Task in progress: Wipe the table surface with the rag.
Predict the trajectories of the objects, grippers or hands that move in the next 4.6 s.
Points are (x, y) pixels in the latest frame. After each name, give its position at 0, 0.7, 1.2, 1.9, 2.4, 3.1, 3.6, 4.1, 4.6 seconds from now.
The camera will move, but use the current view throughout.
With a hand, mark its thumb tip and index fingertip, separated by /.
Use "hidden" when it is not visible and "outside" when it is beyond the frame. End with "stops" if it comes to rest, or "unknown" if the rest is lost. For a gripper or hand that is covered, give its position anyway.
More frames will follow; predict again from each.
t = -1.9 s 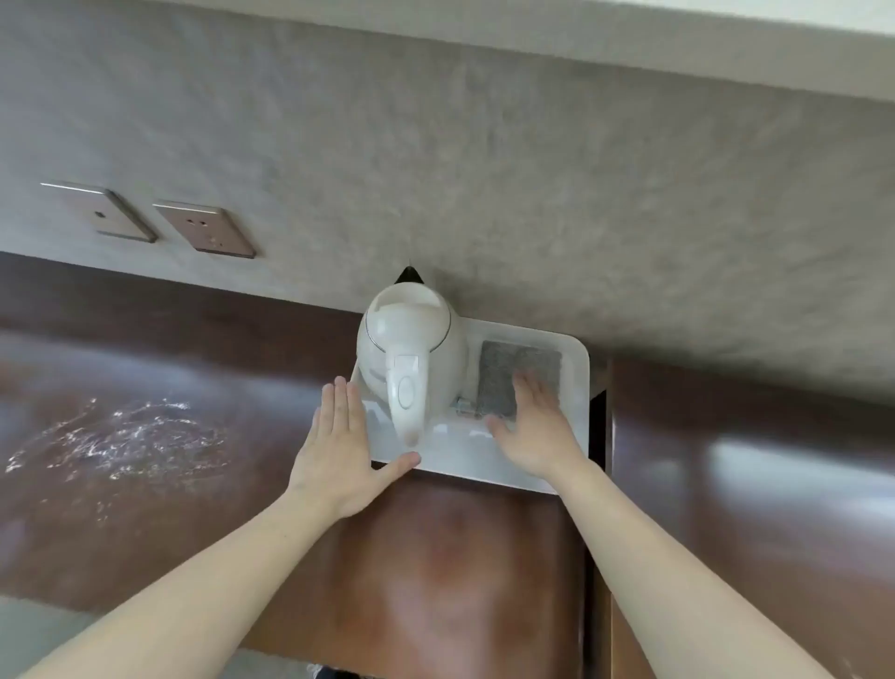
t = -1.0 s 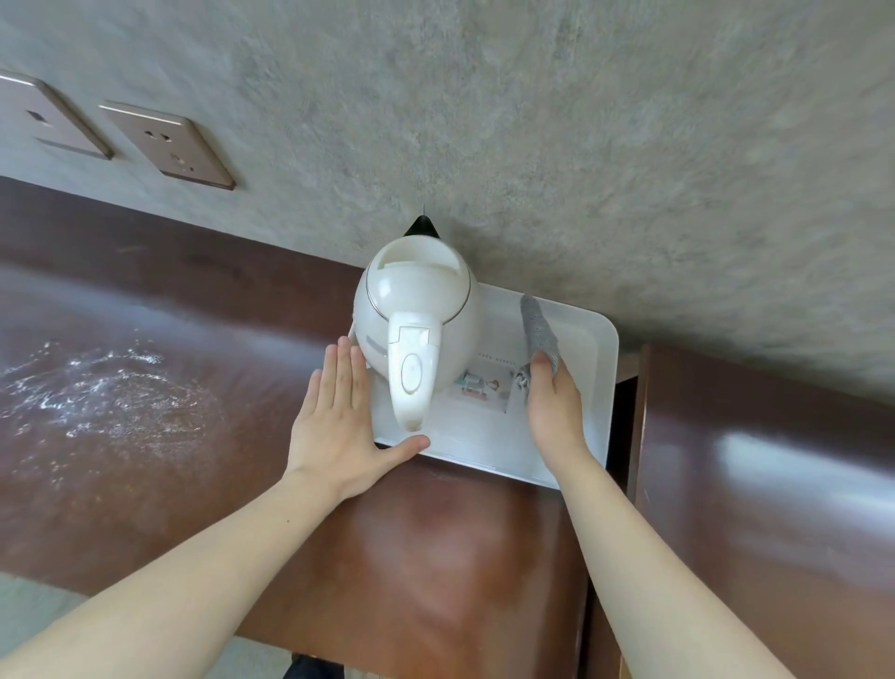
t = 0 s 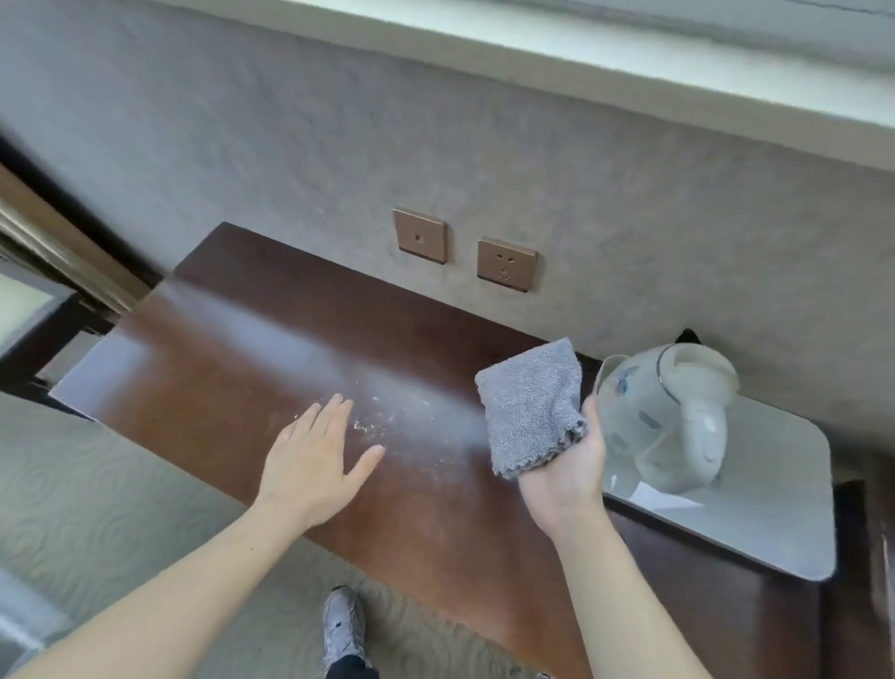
grey folded rag: (531, 406) (509, 431) (490, 399) (412, 356) (425, 349) (347, 442) (421, 346) (349, 480) (399, 373)
left hand: (378, 443)/(346, 401) (308, 395)/(309, 352) (339, 363)/(341, 323) stops
right hand: (588, 391)/(537, 370) (518, 431)/(507, 419) (480, 399)/(500, 387) (391, 351)/(415, 332) (402, 340)/(437, 322) (333, 440)/(362, 415) (396, 341)/(432, 322) (340, 474)/(360, 459) (372, 364)/(409, 347)

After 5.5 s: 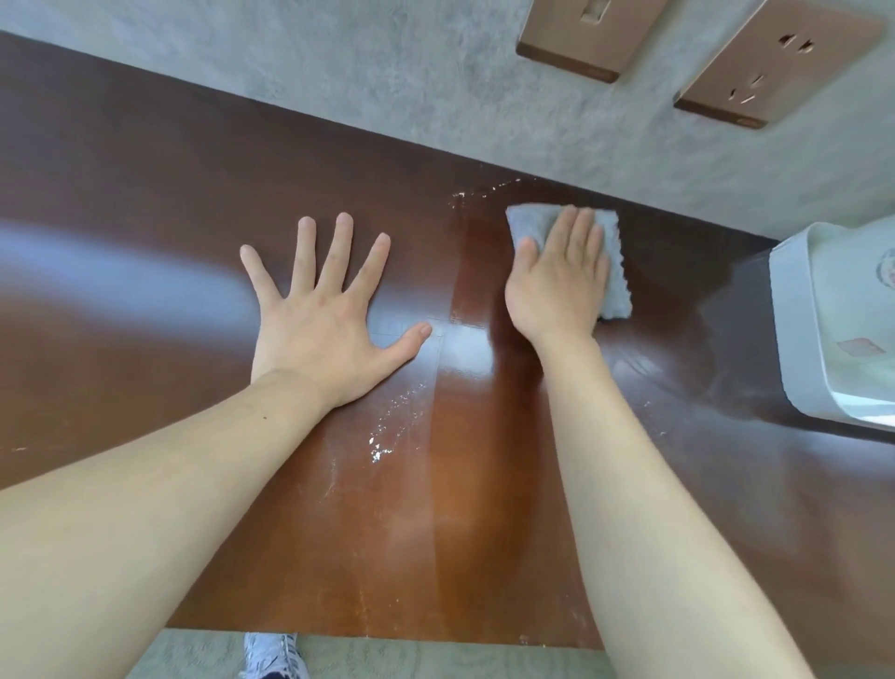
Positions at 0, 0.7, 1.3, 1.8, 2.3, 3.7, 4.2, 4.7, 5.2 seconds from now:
grey folded rag: (569, 260) (560, 246) (563, 255) (512, 253) (492, 229) (440, 332) (479, 216) (472, 302) (441, 189)
left hand: (426, 317)/(378, 232) (427, 318)/(377, 232) (427, 318)/(377, 233) (425, 318)/(377, 235) (424, 317)/(374, 231) (349, 326)/(309, 243) stops
right hand: (537, 242)/(580, 213) (526, 227)/(551, 199) (533, 230)/(553, 201) (487, 244)/(480, 230) (466, 223)/(467, 188) (412, 347)/(420, 287) (450, 183)/(468, 174) (432, 320)/(437, 269) (395, 179)/(410, 143)

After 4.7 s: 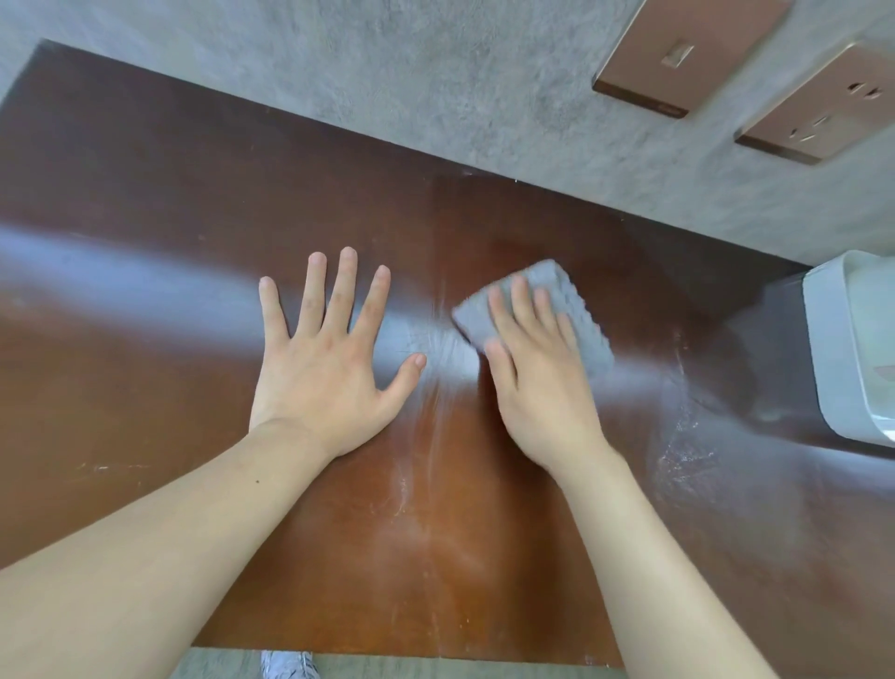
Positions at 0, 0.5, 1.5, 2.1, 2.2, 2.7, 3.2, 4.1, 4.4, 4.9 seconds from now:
grey folded rag: (534, 325) (496, 212) (474, 556) (449, 552) (431, 615) (609, 553) (717, 403) (730, 332) (703, 297) (703, 275)
left hand: (419, 351)/(376, 269) (419, 350)/(376, 268) (413, 352)/(377, 269) (413, 354)/(376, 271) (416, 352)/(376, 273) (523, 408)/(504, 322) (620, 399)/(579, 317) (603, 387)/(576, 317) (597, 385)/(570, 319) (589, 387)/(567, 321)
right hand: (496, 341)/(498, 291) (455, 202)/(466, 167) (414, 576)/(435, 504) (392, 561)/(420, 498) (367, 633)/(399, 560) (555, 540)/(600, 488) (681, 384)/(719, 349) (706, 321)/(738, 284) (672, 297)/(687, 249) (674, 266)/(699, 228)

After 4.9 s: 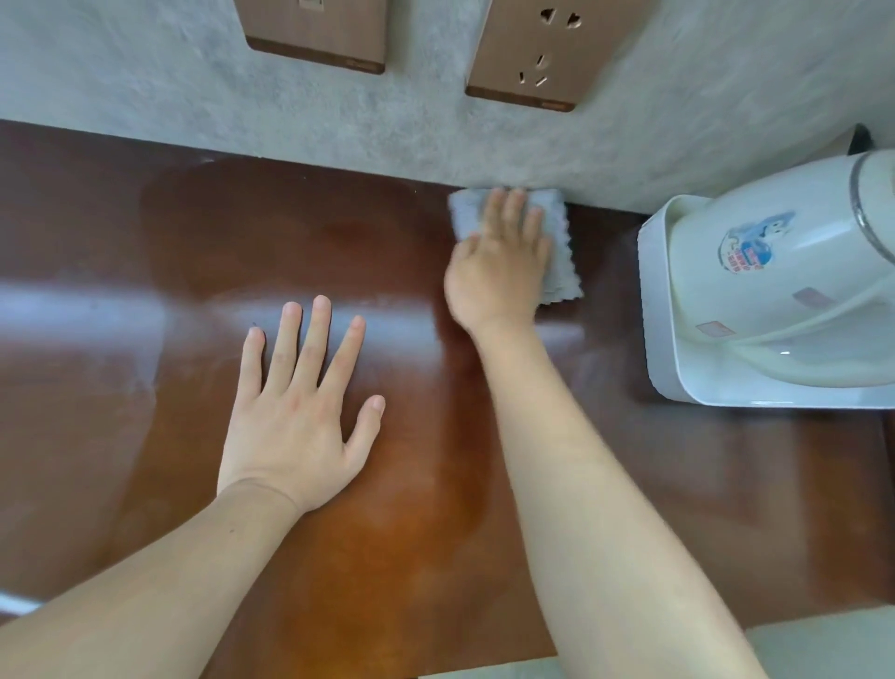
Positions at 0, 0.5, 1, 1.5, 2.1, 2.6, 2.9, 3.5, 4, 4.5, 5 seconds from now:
grey folded rag: (515, 244) (491, 259) (491, 593) (583, 316) (607, 335) (472, 547) (537, 314) (515, 292) (523, 558) (490, 291) (448, 495)
left hand: (370, 393)/(348, 321) (373, 392)/(348, 320) (374, 393)/(350, 318) (374, 393)/(350, 316) (374, 394)/(349, 317) (374, 394)/(346, 318) (372, 397)/(348, 320) (372, 394)/(348, 318) (372, 394)/(348, 319) (372, 394)/(341, 317) (349, 392)/(359, 345)
right hand: (477, 238)/(507, 190) (453, 256)/(472, 206) (443, 611)/(456, 547) (548, 311)/(576, 272) (576, 327)/(602, 288) (410, 544)/(447, 486) (494, 312)/(525, 272) (476, 294)/(500, 249) (477, 598)/(488, 531) (446, 312)/(459, 261) (458, 489)/(427, 460)

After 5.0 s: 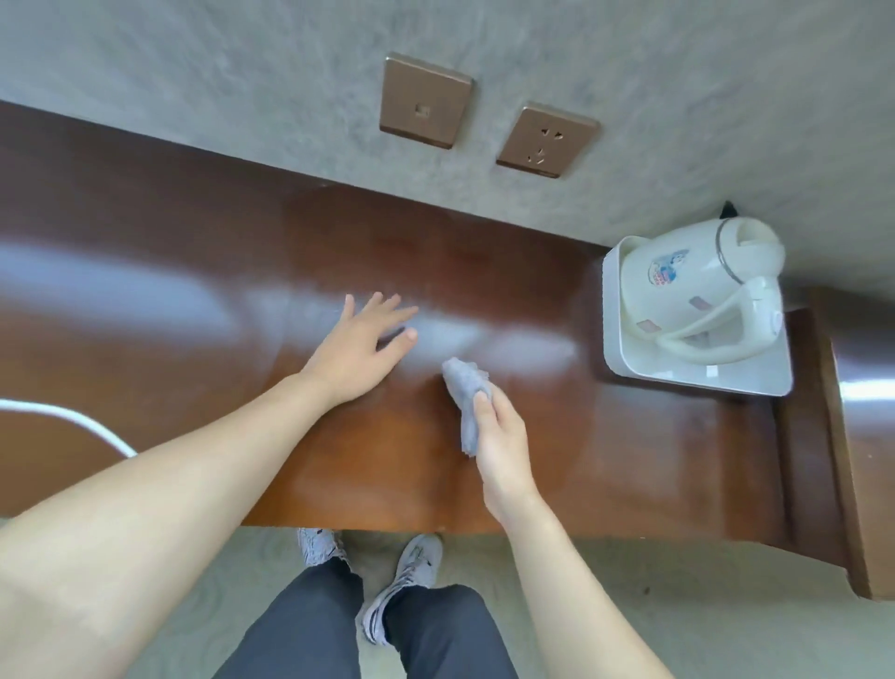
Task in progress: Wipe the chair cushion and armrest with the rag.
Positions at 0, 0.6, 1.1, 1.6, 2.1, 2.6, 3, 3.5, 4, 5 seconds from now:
grey folded rag: (467, 399) (365, 615) outside hidden hidden outside outside outside outside outside
left hand: (412, 331)/(416, 308) (361, 613)/(311, 595) outside unknown
right hand: (474, 396)/(456, 377) (401, 570)/(387, 519) outside unknown

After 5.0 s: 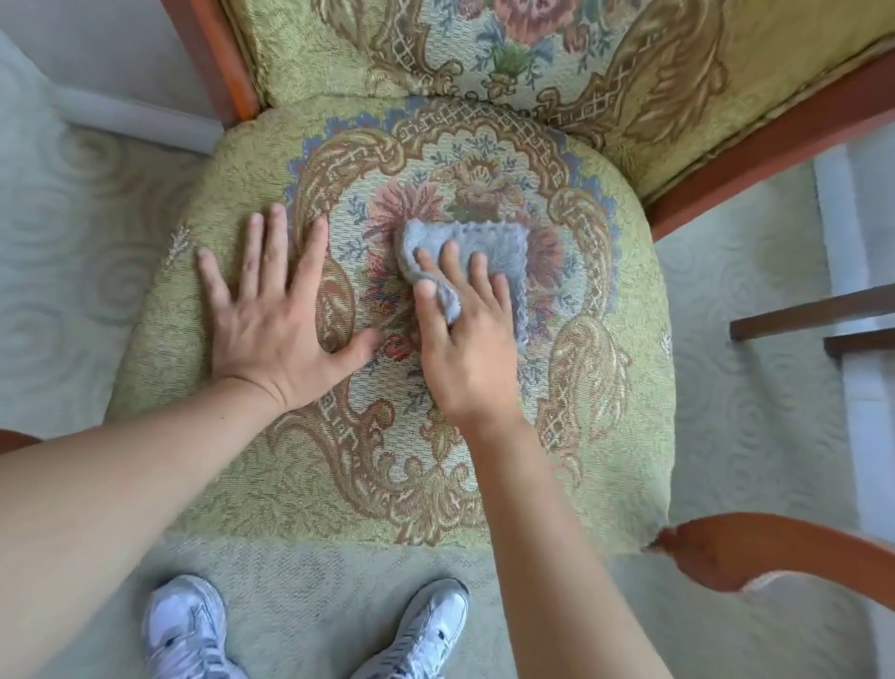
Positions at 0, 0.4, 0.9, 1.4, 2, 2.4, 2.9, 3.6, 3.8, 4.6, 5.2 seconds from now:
grey folded rag: (467, 280) (681, 312) (457, 236) (552, 201) (480, 259) (489, 387) (732, 259) hidden hidden outside hidden
left hand: (374, 322)/(313, 219) (374, 319)/(314, 216) (374, 330)/(309, 216) (375, 318)/(315, 217) (370, 325)/(316, 219) (374, 318)/(317, 218) (701, 209)/(530, 95) unknown
right hand: (423, 283)/(426, 248) (753, 295)/(717, 285) (388, 221)/(412, 189) (642, 144)/(602, 172) (441, 276)/(444, 236) (517, 378)/(459, 355) outside/(721, 237) unknown

